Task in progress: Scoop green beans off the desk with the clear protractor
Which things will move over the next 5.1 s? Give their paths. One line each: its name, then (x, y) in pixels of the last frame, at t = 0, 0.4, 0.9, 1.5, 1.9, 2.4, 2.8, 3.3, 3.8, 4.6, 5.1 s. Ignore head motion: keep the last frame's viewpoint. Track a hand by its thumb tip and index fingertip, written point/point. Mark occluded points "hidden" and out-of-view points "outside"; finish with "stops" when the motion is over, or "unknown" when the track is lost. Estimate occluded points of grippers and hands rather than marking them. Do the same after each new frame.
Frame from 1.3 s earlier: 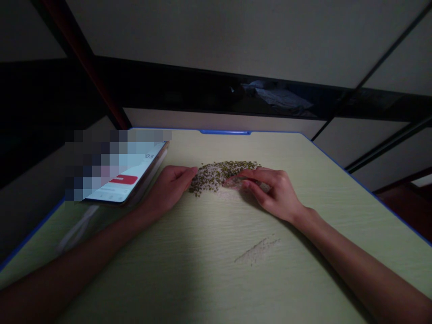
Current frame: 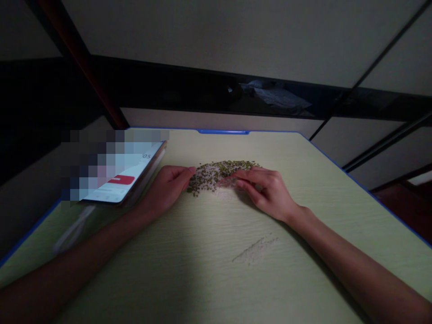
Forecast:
clear plastic protractor: (228, 182) (226, 185) (227, 185) (226, 190) (225, 191) (223, 189) (225, 184) (225, 186) (227, 183) stops
right hand: (239, 183)/(225, 180) (240, 185)/(224, 182) (240, 185)/(224, 182) (238, 189)/(221, 185) (236, 190)/(220, 187) (235, 190)/(219, 186) (237, 184)/(222, 181) (237, 187)/(222, 183) (239, 183)/(225, 180) (238, 185)/(224, 180) (240, 182)/(229, 178)

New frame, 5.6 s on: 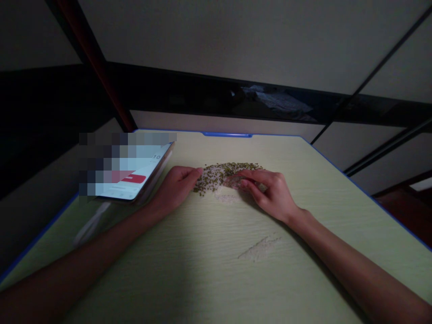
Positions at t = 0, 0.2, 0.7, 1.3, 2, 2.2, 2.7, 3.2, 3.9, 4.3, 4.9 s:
clear plastic protractor: (233, 182) (233, 182) (232, 181) (231, 183) (229, 184) (229, 186) (228, 190) (229, 186) (226, 190) (231, 183) (231, 184)
right hand: (245, 182)/(234, 178) (244, 181)/(233, 177) (243, 182)/(231, 178) (242, 184)/(231, 179) (240, 184)/(225, 180) (240, 187)/(227, 182) (240, 190)/(225, 187) (241, 188)/(225, 183) (239, 190)/(224, 186) (243, 185)/(229, 180) (242, 186)/(229, 181)

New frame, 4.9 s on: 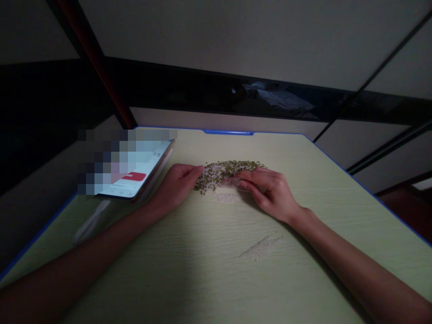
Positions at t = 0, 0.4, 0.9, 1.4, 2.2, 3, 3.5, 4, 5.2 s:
clear plastic protractor: (232, 182) (230, 182) (230, 183) (229, 183) (228, 182) (226, 187) (225, 189) (224, 187) (224, 181)
right hand: (244, 184)/(230, 179) (243, 184)/(229, 178) (241, 183)/(227, 179) (238, 182)/(225, 181) (237, 183)/(222, 179) (236, 186)/(220, 183) (236, 189)/(218, 186) (235, 186)/(222, 183) (235, 183)/(219, 180)

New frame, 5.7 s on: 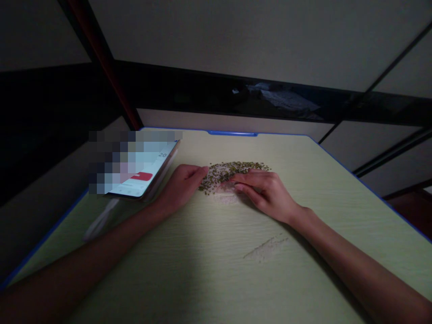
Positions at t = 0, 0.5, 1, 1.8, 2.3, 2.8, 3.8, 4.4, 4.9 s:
clear plastic protractor: (227, 186) (224, 190) (225, 184) (229, 183) (235, 181) (234, 183) (233, 183) stops
right hand: (238, 187)/(223, 184) (236, 191)/(221, 187) (237, 185)/(222, 181) (241, 183)/(226, 178) (247, 181)/(234, 176) (247, 183)/(235, 179) (245, 184)/(232, 179) stops

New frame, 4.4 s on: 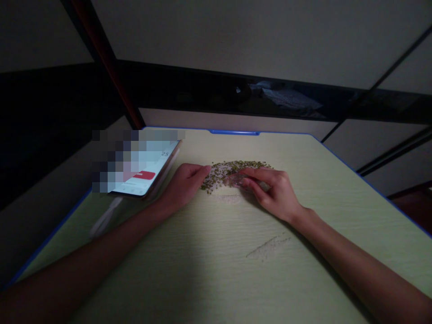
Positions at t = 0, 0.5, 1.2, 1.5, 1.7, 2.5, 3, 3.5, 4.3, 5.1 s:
clear plastic protractor: (234, 180) (233, 180) (236, 181) (235, 180) (234, 181) (230, 185) (235, 182) (232, 181) (229, 183) (227, 190)
right hand: (246, 180)/(235, 175) (245, 181)/(233, 175) (250, 183)/(238, 178) (247, 182)/(235, 177) (246, 182)/(233, 177) (241, 185)/(230, 181) (246, 182)/(235, 177) (244, 182)/(232, 178) (241, 184)/(225, 179) (239, 190)/(222, 186)

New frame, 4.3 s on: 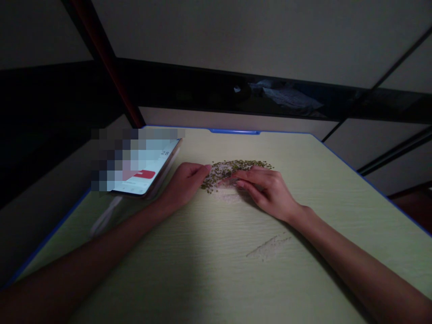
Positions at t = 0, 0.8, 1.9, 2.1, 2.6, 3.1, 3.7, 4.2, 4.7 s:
right hand: (241, 183)/(226, 178) (239, 189)/(223, 185) (239, 176)/(231, 172) (239, 180)/(230, 176) (241, 179)/(232, 175) (243, 178)/(234, 174) (240, 178)/(230, 174) (238, 179)/(228, 175) (236, 178)/(224, 175)

